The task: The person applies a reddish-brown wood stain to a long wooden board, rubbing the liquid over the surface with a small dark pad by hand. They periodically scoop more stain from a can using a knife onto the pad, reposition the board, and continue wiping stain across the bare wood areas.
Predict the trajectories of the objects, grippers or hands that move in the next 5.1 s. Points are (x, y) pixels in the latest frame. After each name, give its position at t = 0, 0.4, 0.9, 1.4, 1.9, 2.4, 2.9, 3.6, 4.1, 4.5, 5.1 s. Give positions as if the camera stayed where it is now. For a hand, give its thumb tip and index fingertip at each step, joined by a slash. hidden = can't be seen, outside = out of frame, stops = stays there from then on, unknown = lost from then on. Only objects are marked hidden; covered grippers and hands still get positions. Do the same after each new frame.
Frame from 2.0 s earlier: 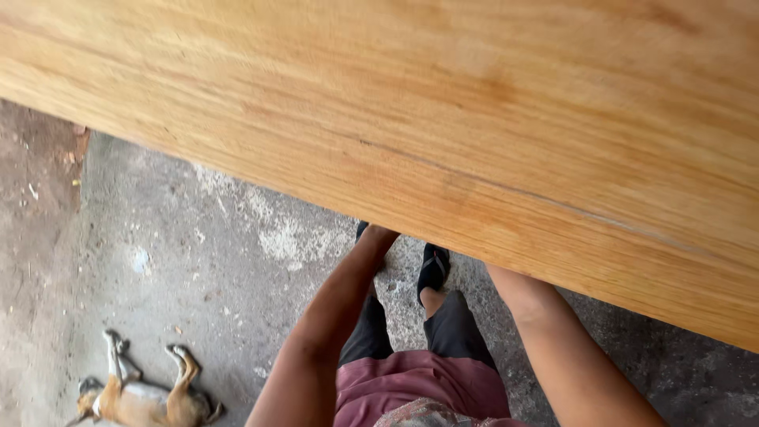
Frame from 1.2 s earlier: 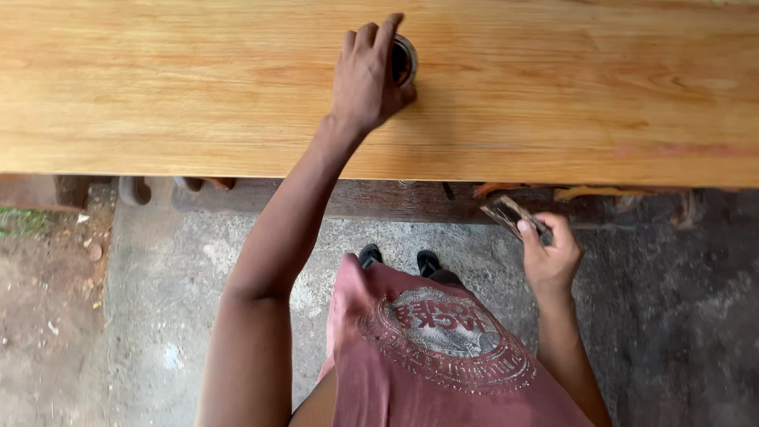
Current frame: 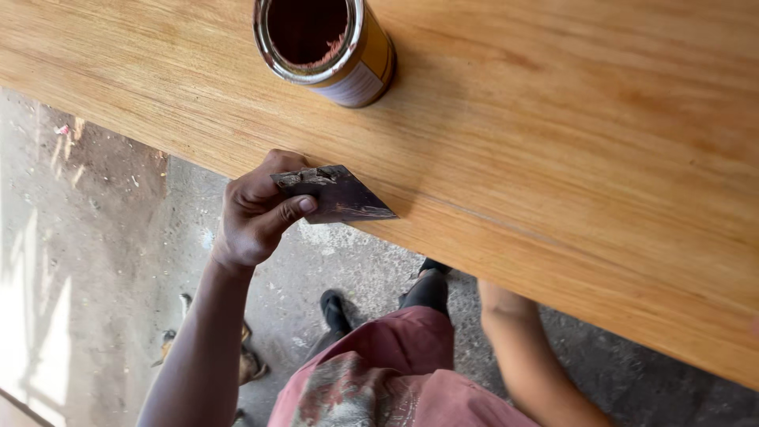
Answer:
flat dark metal scraper pad: (334, 195) (335, 184) (357, 191) (236, 82) (248, 72) outside outside (16, 2) (192, 54) (12, 16) outside
black-handled knife: hidden hidden (466, 272) (410, 237) outside outside outside outside outside outside outside
left hand: (313, 204)/(315, 192) (314, 193)/(318, 181) (338, 198)/(339, 184) (232, 106)/(223, 94) (235, 96)/(230, 83) outside outside outside (197, 85)/(196, 80) (14, 30)/(32, 46) outside
right hand: (469, 170)/(483, 147) (460, 197)/(472, 164) (459, 271)/(467, 273) (391, 286)/(406, 281) (269, 53)/(282, 44) (301, 6)/outside (312, 2)/outside outside/(345, 0) outside (391, 10)/(396, 3) outside

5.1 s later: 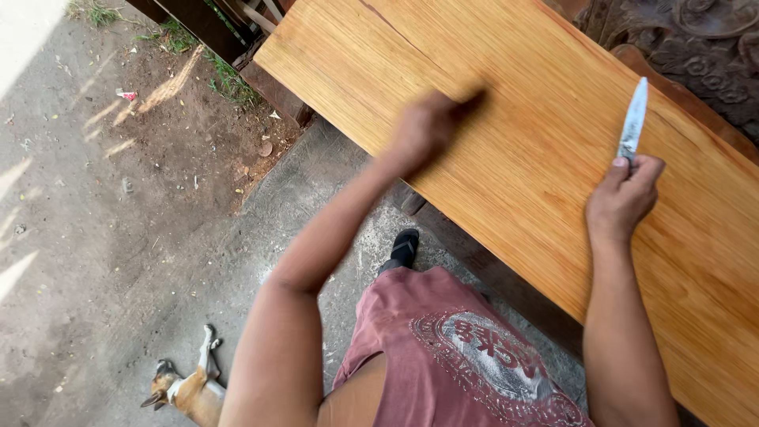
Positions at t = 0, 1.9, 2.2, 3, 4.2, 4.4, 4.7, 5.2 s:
flat dark metal scraper pad: (466, 106) hidden (441, 44) (507, 185) (591, 227) (594, 229) (599, 231) (601, 231)
black-handled knife: (631, 133) (633, 145) (620, 136) outside outside outside outside outside
right hand: (621, 161)/(626, 167) (621, 169)/(625, 174) (610, 166)/(617, 166) outside outside outside outside outside

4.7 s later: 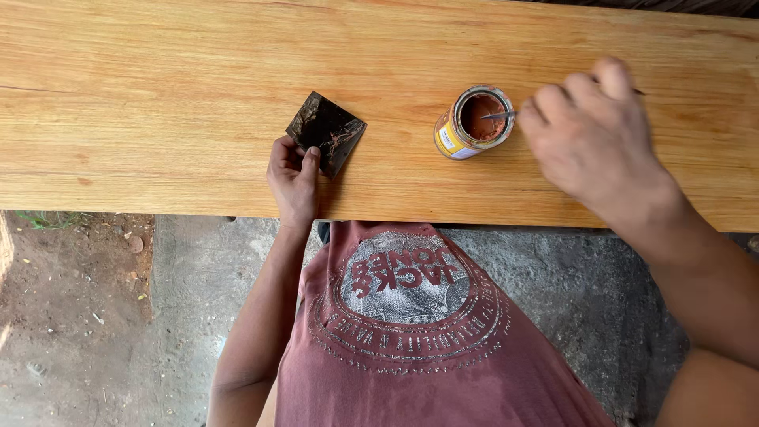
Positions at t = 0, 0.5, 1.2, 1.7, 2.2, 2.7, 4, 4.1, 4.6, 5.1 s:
flat dark metal scraper pad: (326, 133) (327, 131) (406, 99) (446, 100) (420, 85) (434, 92) (441, 95) (440, 93) (421, 90) (404, 97)
black-handled knife: (508, 115) (483, 114) (584, 110) (513, 136) (501, 134) (566, 78) (490, 117) (489, 115) (513, 133) (577, 128)
left hand: (313, 149)/(306, 143) (316, 146)/(307, 140) (387, 117)/(378, 107) (422, 114)/(417, 104) (395, 106)/(386, 103) (415, 105)/(404, 106) (417, 113)/(410, 104) (415, 113)/(408, 103) (401, 112)/(394, 104) (387, 121)/(384, 110)
right hand: (541, 117)/(538, 109) (504, 99)/(507, 94) (617, 126)/(622, 120) (537, 157)/(540, 150) (535, 169)/(526, 149) (503, 112)/(506, 109) (525, 142)/(518, 125) (522, 143)/(516, 126) (546, 160)/(535, 143) (600, 141)/(586, 129)

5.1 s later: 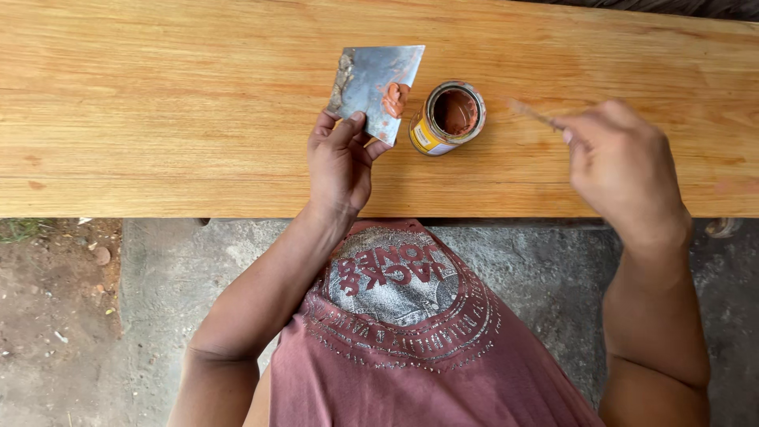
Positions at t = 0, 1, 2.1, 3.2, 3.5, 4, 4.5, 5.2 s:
flat dark metal scraper pad: (375, 91) (317, 109) (377, 194) (278, 161) (283, 150) (104, 156) (26, 154) (38, 127)
black-handled knife: (543, 119) (454, 109) (545, 91) (545, 91) (545, 91) hidden hidden hidden
long wooden board: (385, 109) (385, 109) (385, 109) (273, 116) (260, 107) (74, 112) (0, 101) (0, 101)
left hand: (359, 115)/(355, 104) (301, 137)/(298, 123) (352, 183)/(359, 186) outside outside outside outside outside
right hand: (566, 131)/(552, 119) (484, 139)/(482, 127) (401, 178)/(403, 122) (285, 162)/(288, 148) (290, 155)/(294, 137) (105, 162)/(103, 145) (42, 166)/(18, 147) (54, 125)/(41, 110)

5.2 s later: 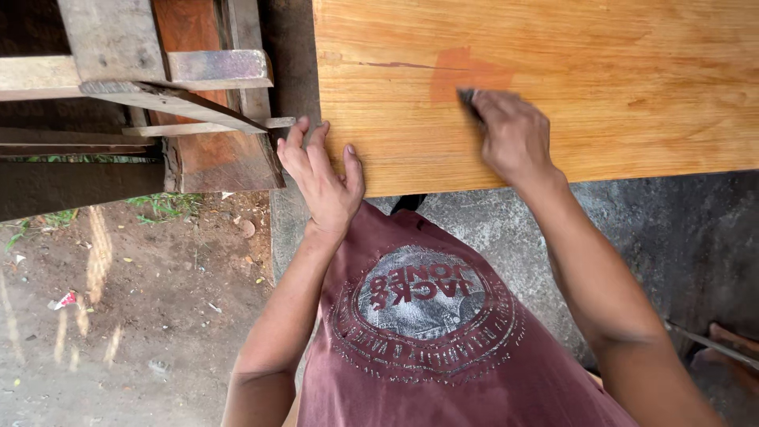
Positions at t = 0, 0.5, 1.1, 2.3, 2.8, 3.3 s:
flat dark metal scraper pad: (470, 102) (436, 77) (397, 111) (368, 40) (411, 67) outside
right hand: (503, 100)/(486, 85) (451, 87)/(431, 83) (429, 105)/(410, 90) (376, 55)/(362, 44) (433, 85)/(405, 71) outside

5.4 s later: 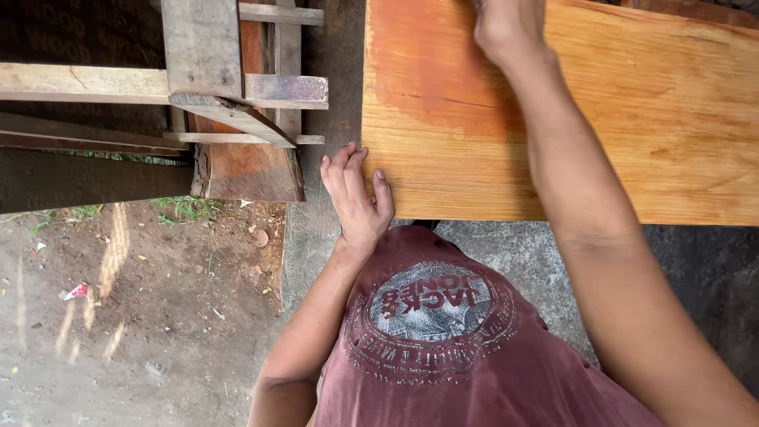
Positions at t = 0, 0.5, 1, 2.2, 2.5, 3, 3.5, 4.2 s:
flat dark metal scraper pad: hidden hidden (491, 49) (459, 219) (453, 155) (412, 159) (420, 214) (399, 148)
left hand: (375, 173)/(362, 150) (375, 174)/(362, 151) (370, 174)/(358, 153) (331, 168)/(351, 174) (327, 171)/(344, 174) (325, 172)/(340, 173) (325, 170)/(342, 173) (301, 167)/(344, 169)

